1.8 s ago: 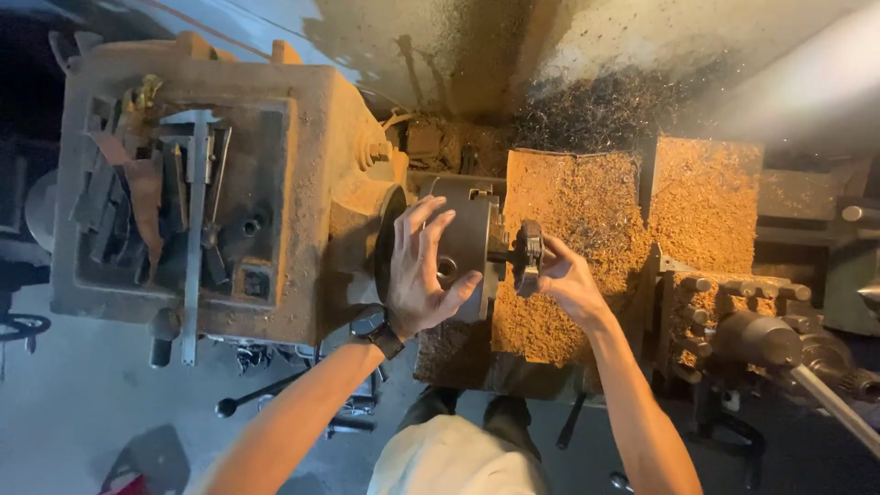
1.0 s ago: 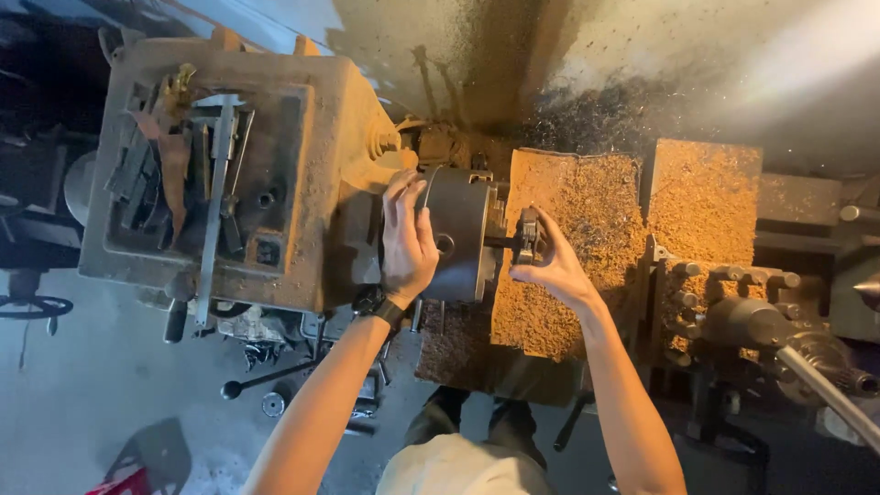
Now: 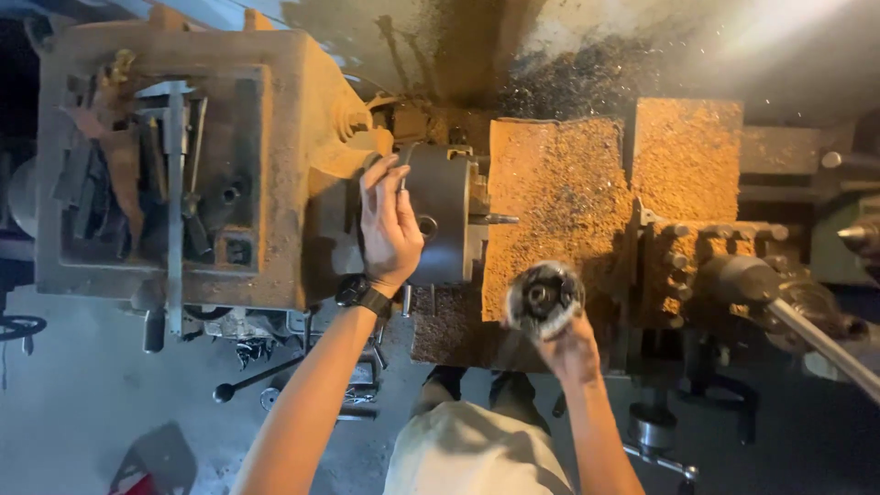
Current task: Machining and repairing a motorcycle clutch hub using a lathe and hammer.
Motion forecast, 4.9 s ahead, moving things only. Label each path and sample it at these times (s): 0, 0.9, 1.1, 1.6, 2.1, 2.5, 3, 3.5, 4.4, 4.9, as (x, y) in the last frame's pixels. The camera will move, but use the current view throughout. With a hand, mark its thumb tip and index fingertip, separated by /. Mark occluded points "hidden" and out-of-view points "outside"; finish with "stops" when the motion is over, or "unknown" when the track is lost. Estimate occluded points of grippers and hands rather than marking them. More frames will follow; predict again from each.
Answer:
round motorcycle clutch hub: (545, 298) (552, 402) (545, 408) (529, 396) (518, 363) (512, 366) (505, 371) (498, 377) (516, 359) (523, 370)
left hand: (400, 190)/(403, 167) (399, 196)/(404, 174) (401, 197)/(407, 176) stops
right hand: (570, 321)/(541, 270) (627, 393)/(517, 345) (620, 396)/(514, 347) (590, 395)/(500, 344) (555, 369)/(478, 330) (555, 357)/(483, 324) (556, 358)/(487, 322) (562, 400)/(503, 354) (568, 382)/(513, 335) (564, 405)/(521, 339)

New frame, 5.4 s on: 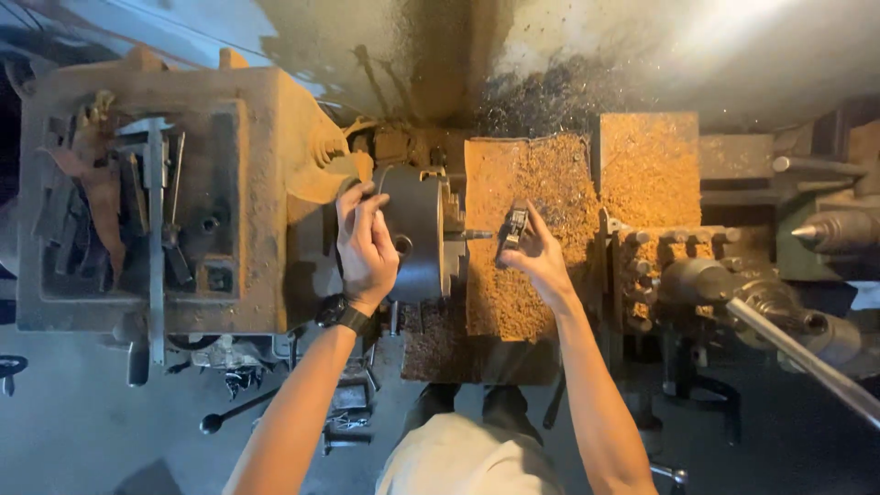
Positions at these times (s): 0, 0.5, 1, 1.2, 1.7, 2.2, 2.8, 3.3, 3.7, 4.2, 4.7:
round motorcycle clutch hub: (513, 234) (487, 233) (487, 231) (486, 233) (486, 233) (489, 235) (471, 239) stops
dark round lathe chuck: (415, 234) (418, 227) (415, 227) (415, 228) (415, 228) (416, 236) (400, 248) stops
black carriage handwheel: (701, 393) (701, 393) (701, 393) (701, 393) (701, 393) (701, 393) (701, 393) (676, 402) (655, 389) (685, 395) (728, 391)
lathe carriage with tool post: (683, 279) (683, 279) (683, 279) (683, 279) (683, 279) (683, 279) (683, 279) (604, 264) (565, 264) (597, 266) (649, 258)
left hand: (377, 212)/(383, 196) (377, 212)/(387, 195) (378, 212)/(387, 194) (377, 213)/(386, 194) (380, 213)/(388, 196) (382, 217)/(392, 201) (441, 366)/(446, 361) outside/(638, 466) (657, 472)/(646, 440) (693, 471)/(687, 443) (708, 459)/(700, 433)
right hand: (504, 256)/(524, 201) (486, 267)/(494, 195) (486, 262)/(492, 198) (483, 266)/(495, 200) (491, 259)/(491, 203) (498, 257)/(493, 203) (610, 440)/(610, 429) (725, 446)/(731, 449) (664, 390)/(661, 390) (643, 398)/(637, 400) (656, 401)/(658, 403)

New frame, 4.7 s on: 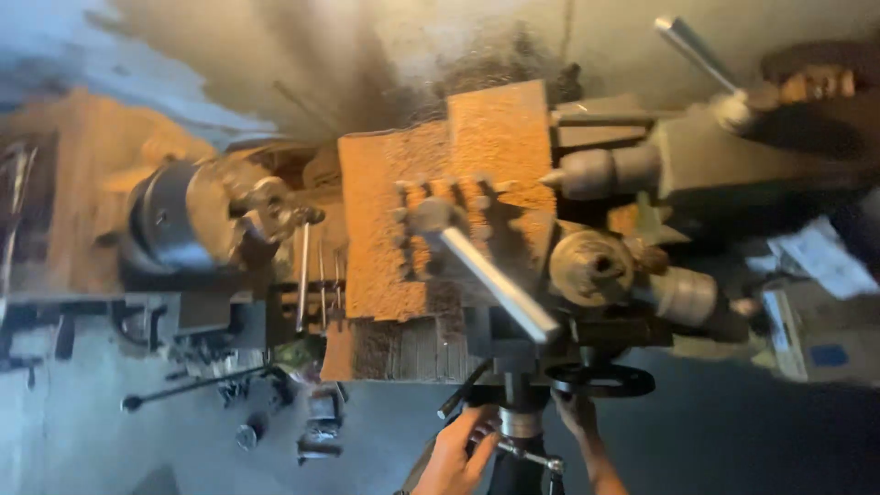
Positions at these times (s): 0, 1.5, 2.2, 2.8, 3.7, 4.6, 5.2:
round motorcycle clutch hub: (268, 209) (268, 209) (275, 224) stops
steel T-handle chuck key: hidden (277, 399) (354, 237) (349, 219) (342, 214) (337, 233) (357, 220)
black carriage handwheel: (600, 380) (473, 375) hidden hidden hidden hidden hidden
left hand: (497, 436)/(495, 409) (246, 417)/(234, 410) (264, 250)/(254, 186) stops
right hand: (543, 396)/(551, 400) (240, 415)/(254, 395) (349, 227)/(356, 236) (347, 208)/(352, 218) (340, 201)/(346, 215) (339, 223)/(344, 234) (356, 210)/(361, 222)

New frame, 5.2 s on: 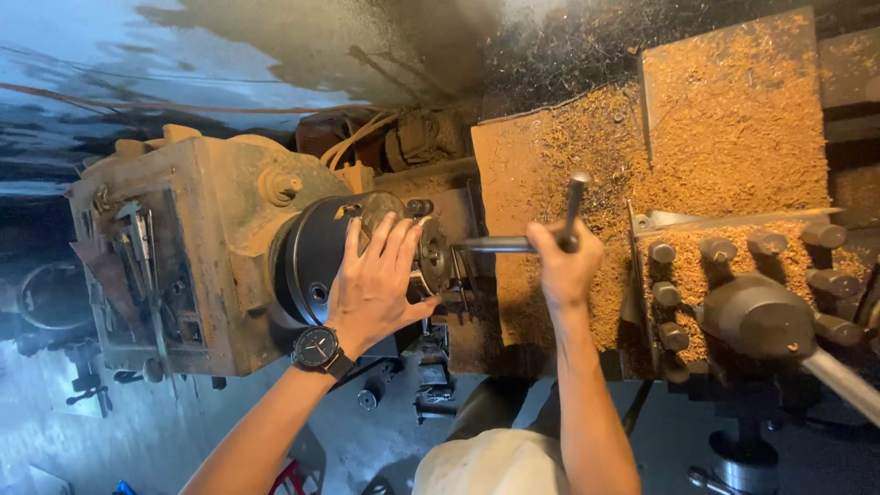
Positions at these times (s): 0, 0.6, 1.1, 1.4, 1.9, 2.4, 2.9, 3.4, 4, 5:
steel T-handle chuck key: (533, 243) (519, 236) (528, 259) (519, 265) (536, 243) (522, 261) (532, 233) (510, 268) (515, 256) (511, 259)
right hand: (531, 229)/(541, 245) (521, 219)/(529, 237) (526, 246)/(534, 261) (517, 250)/(526, 268) (531, 228)/(540, 245) (519, 248)/(524, 261) (533, 221)/(542, 235) (513, 251)/(522, 268) (519, 237)/(528, 256) (514, 240)/(525, 258)

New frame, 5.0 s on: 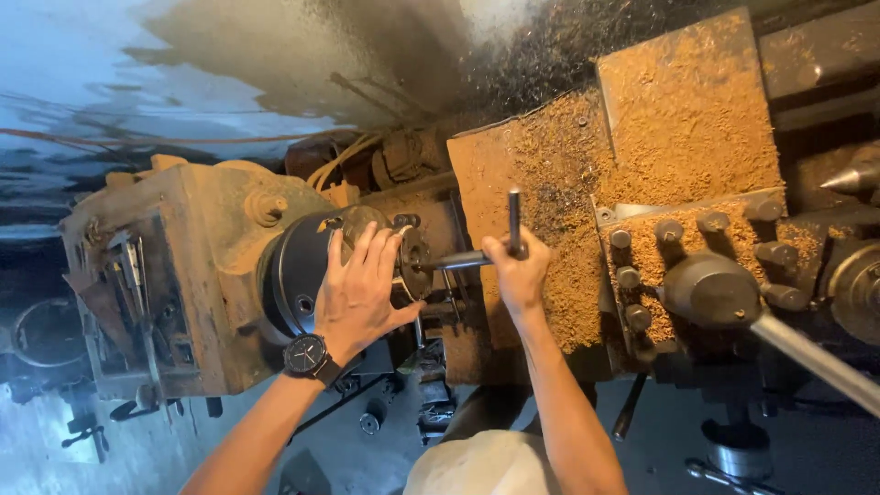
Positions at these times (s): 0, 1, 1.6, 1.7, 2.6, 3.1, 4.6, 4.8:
steel T-handle chuck key: (488, 256) (485, 256) (489, 265) (491, 258) (480, 261) (507, 244) (490, 251) (489, 270)

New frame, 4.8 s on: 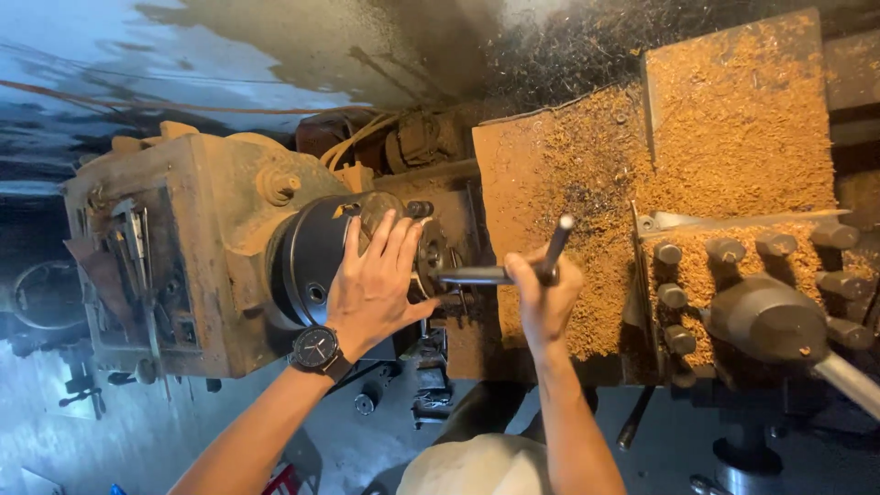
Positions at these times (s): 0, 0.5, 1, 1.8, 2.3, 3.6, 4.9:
round motorcycle clutch hub: (430, 257) (429, 261) (430, 259) (396, 266) (396, 266) (424, 259) (427, 251)
steel T-handle chuck key: (512, 275) (536, 233) (513, 277) (586, 406) (566, 417) (544, 312) (516, 225)
dark round lathe chuck: (338, 260) (335, 263) (334, 261) (299, 288) (298, 291) (329, 269) (337, 258)
left hand: (439, 305)/(411, 222) (436, 306)/(408, 225) (435, 304)/(411, 221) (303, 255)/(253, 223) (289, 256)/(266, 230) (436, 299)/(411, 222) (438, 295)/(406, 218)
right hand: (513, 258)/(521, 275) (535, 218)/(542, 231) (514, 257)/(524, 275) (596, 395)/(603, 416) (569, 405)/(582, 424) (553, 298)/(561, 311) (523, 204)/(530, 221)

